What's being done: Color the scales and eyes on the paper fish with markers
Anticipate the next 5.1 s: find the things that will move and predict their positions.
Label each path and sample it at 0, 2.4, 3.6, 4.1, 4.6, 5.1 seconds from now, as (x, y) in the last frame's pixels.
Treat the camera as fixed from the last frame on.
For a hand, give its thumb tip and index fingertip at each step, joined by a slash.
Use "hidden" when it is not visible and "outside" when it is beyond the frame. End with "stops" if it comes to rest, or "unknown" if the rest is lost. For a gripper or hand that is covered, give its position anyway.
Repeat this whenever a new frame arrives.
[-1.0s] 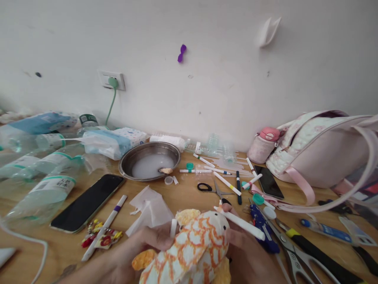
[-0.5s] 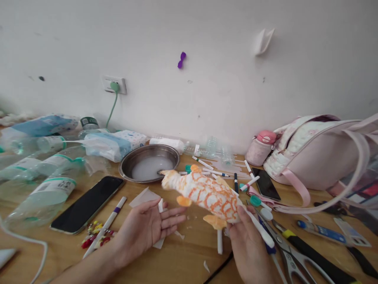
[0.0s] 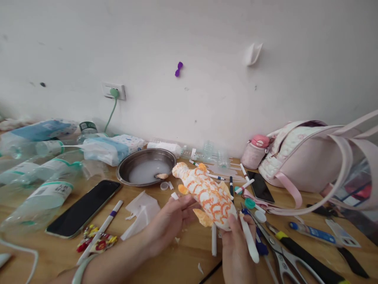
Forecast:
orange and white paper fish: (207, 196) (195, 210) (193, 209) (191, 211) stops
white marker with peach band: (248, 237) (227, 256) (233, 253) stops
left hand: (193, 196)/(197, 197) (188, 197)/(192, 197) (185, 196)/(191, 198) (182, 198)/(187, 198) stops
right hand: (231, 215)/(242, 219) (222, 246)/(220, 249) (225, 241)/(223, 243) (225, 245)/(221, 247) (224, 244)/(221, 248) (223, 242)/(223, 244)

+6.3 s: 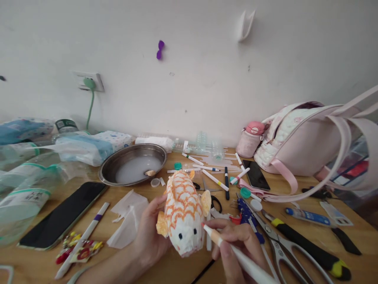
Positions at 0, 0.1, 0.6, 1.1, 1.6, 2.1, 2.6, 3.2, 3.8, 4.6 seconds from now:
orange and white paper fish: (183, 211) (185, 209) (186, 204) (184, 200) (184, 197) (175, 199) (175, 201) (176, 201) (176, 202) (180, 212)
white marker with peach band: (237, 254) (239, 254) (227, 254) (221, 254) (219, 256) (223, 262) (215, 260) (216, 266) (213, 264) (232, 253)
left hand: (173, 195)/(185, 194) (174, 193)/(184, 192) (174, 195)/(170, 209) (175, 195)/(179, 195) (174, 190)/(178, 193) (172, 187)/(178, 189) (173, 189)/(180, 191) (173, 188)/(181, 189) (173, 190)/(181, 190) (174, 189)/(185, 194)
right hand: (228, 240)/(224, 243) (228, 244)/(227, 245) (218, 243)/(217, 246) (216, 243)/(213, 247) (214, 246)/(211, 253) (197, 247)/(204, 248) (207, 243)/(203, 249) (212, 247)/(208, 255) (210, 245)/(206, 258) (229, 248)/(219, 235)

